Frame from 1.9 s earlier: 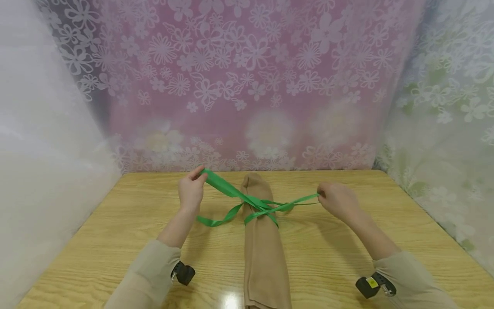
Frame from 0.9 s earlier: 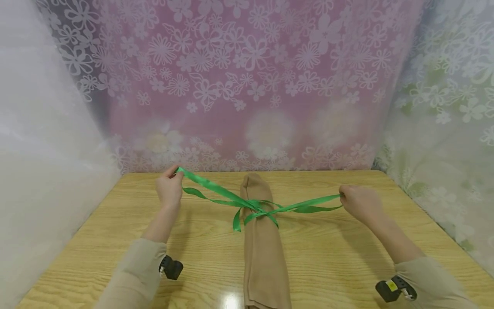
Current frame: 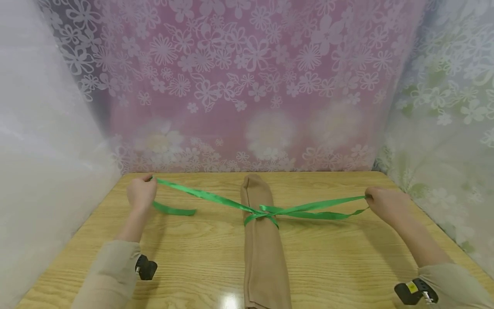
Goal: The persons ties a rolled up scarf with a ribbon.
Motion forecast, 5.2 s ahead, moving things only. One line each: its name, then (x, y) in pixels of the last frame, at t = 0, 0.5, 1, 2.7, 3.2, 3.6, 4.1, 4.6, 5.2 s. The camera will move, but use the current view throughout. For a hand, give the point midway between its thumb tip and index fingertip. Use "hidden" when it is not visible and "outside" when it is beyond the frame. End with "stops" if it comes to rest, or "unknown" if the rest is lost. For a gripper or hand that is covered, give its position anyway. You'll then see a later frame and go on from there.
left hand: (159, 178) (150, 185) (145, 190) (143, 218) (154, 218) (163, 218) (207, 208) (231, 220) (215, 221)
right hand: (371, 199) (386, 201) (410, 204) unknown

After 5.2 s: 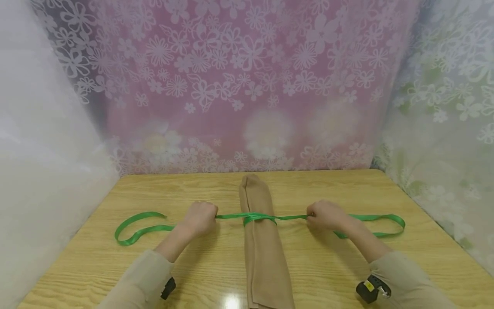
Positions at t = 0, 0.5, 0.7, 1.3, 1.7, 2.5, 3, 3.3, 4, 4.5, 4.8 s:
left hand: (216, 218) (218, 213) (220, 207) (221, 199) (221, 192) (228, 182) (230, 180) (232, 180) (241, 182) (249, 182) (254, 180)
right hand: (313, 221) (313, 209) (314, 207) (311, 201) (310, 193) (302, 176) (297, 173) (290, 173) (278, 184) (272, 186) (267, 188)

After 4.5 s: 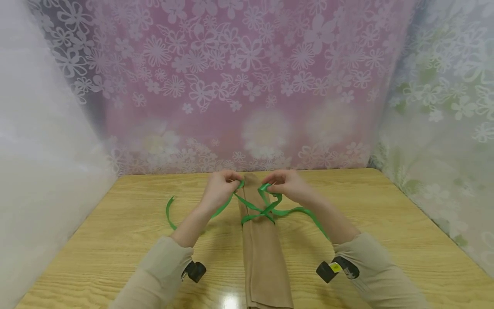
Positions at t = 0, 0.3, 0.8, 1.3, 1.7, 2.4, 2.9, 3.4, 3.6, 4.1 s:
left hand: (247, 182) (252, 180) (258, 179) stops
right hand: (270, 186) (265, 188) (261, 187) (258, 184) (259, 183) (258, 187) (262, 190) stops

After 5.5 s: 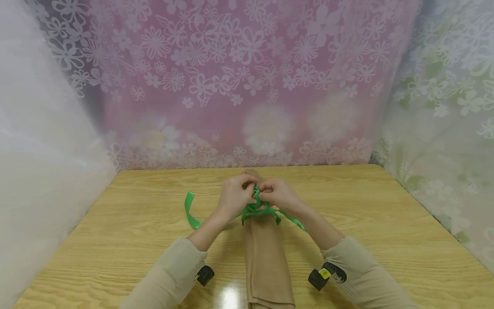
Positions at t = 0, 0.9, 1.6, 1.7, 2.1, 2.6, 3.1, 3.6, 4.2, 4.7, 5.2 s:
left hand: (261, 183) (257, 186) (260, 189) (260, 189) (260, 189) (260, 188) (259, 189) (254, 190) (250, 191) (246, 191) (239, 193)
right hand: (261, 197) (259, 182) (260, 189) (260, 189) (259, 189) (258, 187) (259, 186) (265, 189) (273, 193) (289, 192) (298, 196)

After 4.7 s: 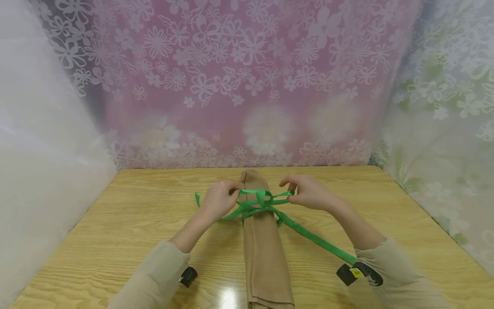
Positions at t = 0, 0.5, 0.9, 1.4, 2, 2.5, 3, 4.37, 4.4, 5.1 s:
left hand: (246, 191) (240, 193) (238, 192) (238, 192) (236, 192) (235, 191) (233, 190) (224, 189) (224, 189) (203, 187)
right hand: (289, 193) (298, 196) (304, 191) (309, 185) (316, 184) (322, 187) (328, 189) (349, 195) (350, 194) (360, 191)

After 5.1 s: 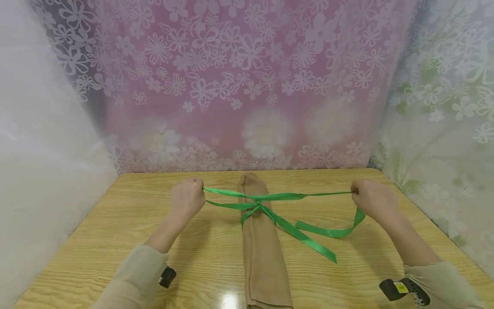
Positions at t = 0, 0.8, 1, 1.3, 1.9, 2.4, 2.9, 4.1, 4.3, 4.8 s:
green satin ribbon: (258, 203) (262, 203) (262, 203) (260, 202) (259, 203) (260, 204) (258, 209) (258, 213) stops
left hand: (202, 189) (178, 188) (170, 187) (158, 188) (140, 194) (139, 197) (133, 207) (129, 215) stops
right hand: (357, 193) (369, 191) (370, 191) (371, 192) (388, 198) (393, 198) (397, 207) (393, 213) stops

